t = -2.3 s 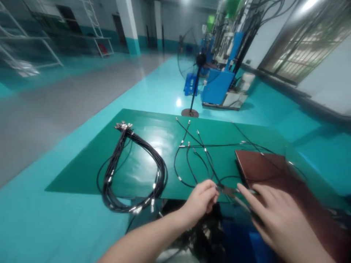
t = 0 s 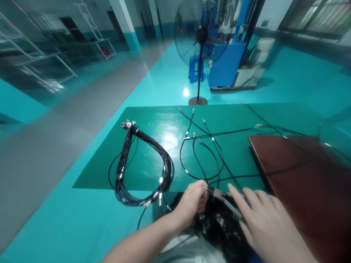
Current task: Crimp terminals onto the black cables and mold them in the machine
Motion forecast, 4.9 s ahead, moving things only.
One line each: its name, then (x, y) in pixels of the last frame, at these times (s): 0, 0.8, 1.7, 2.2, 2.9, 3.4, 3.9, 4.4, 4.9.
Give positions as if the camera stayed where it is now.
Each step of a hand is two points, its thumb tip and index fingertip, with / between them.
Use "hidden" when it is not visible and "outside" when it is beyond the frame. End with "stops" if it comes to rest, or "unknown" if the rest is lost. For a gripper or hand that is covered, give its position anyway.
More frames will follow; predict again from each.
metal pliers with dark handles: (225, 198) (222, 202) (221, 197) (219, 200) (219, 204) (218, 198) (215, 199) (216, 204) (217, 203)
black cable with metal terminals: (241, 177) (244, 180) (244, 183) (250, 183) (242, 180) (243, 178) (242, 176) (243, 179) (245, 178)
left hand: (206, 192)/(203, 195) (203, 197)/(198, 200) (201, 197)/(197, 197) (199, 203)/(195, 201) (197, 196)/(193, 199) (200, 196)/(199, 202) (197, 191)/(196, 201) (196, 194)/(191, 200) (202, 196)/(197, 202)
right hand: (240, 211)/(229, 186) (250, 211)/(225, 188) (240, 210)/(225, 185) (247, 206)/(222, 186) (231, 218)/(226, 219) (238, 213)/(222, 187) (242, 210)/(223, 191) (229, 212)/(221, 212) unknown

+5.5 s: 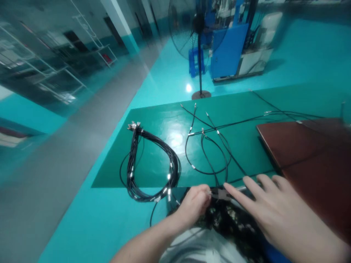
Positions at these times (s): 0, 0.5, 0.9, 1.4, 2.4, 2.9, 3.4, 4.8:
metal pliers with dark handles: (227, 194) (223, 196) (222, 195) (222, 196) (223, 197) (234, 203) (230, 189) (226, 181)
black cable with metal terminals: (256, 175) (257, 177) (255, 174) (257, 178) (254, 175) (243, 187) (245, 178) (251, 161)
left hand: (208, 196)/(205, 201) (206, 198)/(203, 202) (204, 194)/(201, 199) (206, 198)/(202, 202) (205, 196)/(204, 200) (212, 201)/(208, 209) (214, 188)/(214, 196) (206, 170)/(209, 179)
right hand: (254, 204)/(227, 185) (246, 203)/(225, 185) (251, 206)/(225, 186) unknown

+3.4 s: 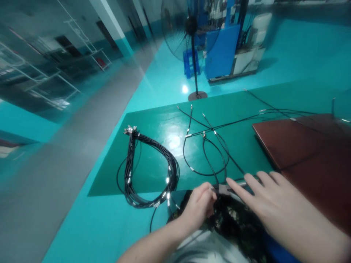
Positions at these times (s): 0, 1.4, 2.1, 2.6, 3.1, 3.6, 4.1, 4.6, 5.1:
metal pliers with dark handles: (229, 190) (225, 182) (228, 181) (225, 185) (215, 153) (201, 162) (205, 164) (216, 180) (228, 189)
black cable with metal terminals: (243, 178) (248, 161) (248, 170) (248, 166) (220, 191) (213, 203) (209, 182) (219, 166) (243, 164)
left hand: (213, 190)/(214, 198) (204, 172)/(207, 181) (210, 182)/(213, 190) (202, 176)/(202, 183) (199, 177)/(203, 185) (191, 176)/(193, 179) (201, 188)/(203, 196) (201, 176)/(203, 185) (211, 179)/(214, 193)
right hand: (253, 199)/(229, 182) (239, 197)/(224, 177) (251, 190)/(228, 173) (231, 200)/(221, 195) (229, 157)/(217, 147) (212, 170)/(202, 159) (215, 174)/(201, 165) (242, 190)/(214, 173) (265, 210)/(232, 183)

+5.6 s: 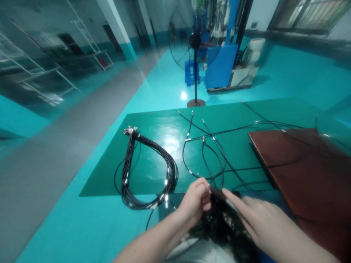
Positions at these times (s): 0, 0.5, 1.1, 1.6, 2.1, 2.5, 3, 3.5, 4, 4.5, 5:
metal pliers with dark handles: (225, 198) (227, 198) (228, 193) (231, 195) (232, 194) (241, 192) (248, 191) (253, 188) (277, 212) (282, 224) (279, 220)
black cable with metal terminals: (241, 169) (241, 166) (242, 160) (243, 166) (242, 169) (244, 174) (245, 159) (243, 154) (266, 160) (275, 164) (273, 162)
left hand: (210, 190)/(206, 190) (211, 184)/(205, 189) (212, 179)/(211, 185) (213, 183)/(211, 186) (213, 182)/(209, 182) (222, 184)/(216, 185) (231, 170)/(225, 177) (230, 172)/(227, 178) (255, 188)/(250, 195) (265, 197)/(258, 201) (259, 189)/(255, 195)
right hand: (246, 213)/(224, 191) (235, 217)/(219, 199) (248, 206)/(227, 185) (243, 217)/(221, 194) (248, 204)/(228, 184) (268, 203)/(241, 189) (262, 208)/(248, 184) (267, 204)/(254, 181) (315, 246)/(280, 207) (289, 243)/(282, 215) (285, 235)/(278, 209)

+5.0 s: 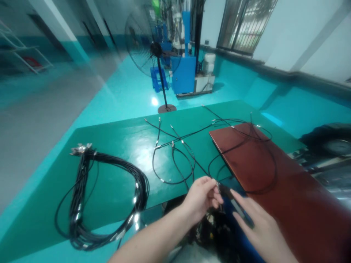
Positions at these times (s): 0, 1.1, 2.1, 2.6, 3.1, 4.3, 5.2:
metal pliers with dark handles: (234, 199) (256, 196) (229, 196) (229, 208) (240, 188) (193, 136) (199, 139)
black cable with metal terminals: (224, 153) (238, 151) (225, 156) (222, 153) (214, 142) (194, 158) (181, 83)
left hand: (217, 178)/(215, 184) (238, 191)/(233, 200) (208, 185)/(203, 190) (203, 197)/(200, 196) (183, 160)/(177, 166) (168, 167)/(172, 173) (88, 78)/(83, 75)
right hand: (239, 209)/(232, 190) (276, 203)/(255, 190) (236, 210)/(225, 188) (240, 220)/(226, 199) (250, 195)/(238, 178) (191, 139)/(194, 131) (259, 80)/(251, 81)

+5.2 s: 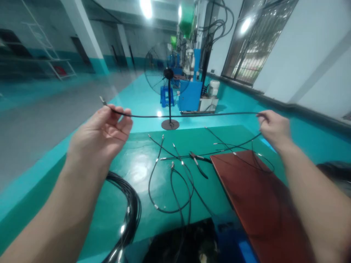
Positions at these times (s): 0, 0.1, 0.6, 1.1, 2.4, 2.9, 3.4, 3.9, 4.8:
black cable with metal terminals: (189, 115) (189, 131) (190, 175) (200, 154) (161, 2) (48, 59) (71, 197) (147, 178) (105, 211)
black cable with metal terminals: (226, 145) (226, 145) (231, 151) (222, 130) outside (30, 3) (68, 192) (149, 184) (110, 216)
black cable with metal terminals: (179, 207) (179, 207) (179, 207) (179, 207) (179, 207) (179, 207) (179, 207) (179, 207) (188, 196)
left hand: (112, 108)/(110, 107) (123, 109)/(120, 110) (185, 142)/(183, 146) (192, 131)/(191, 131) unknown
right hand: (259, 118)/(252, 117) (258, 132)/(251, 132) (230, 145)/(230, 144) (216, 125)/(215, 130) (213, 105)/(217, 110) (198, 88)/(193, 94) (133, 160)/(132, 160) (169, 167)/(160, 167) (183, 206)/(180, 194)

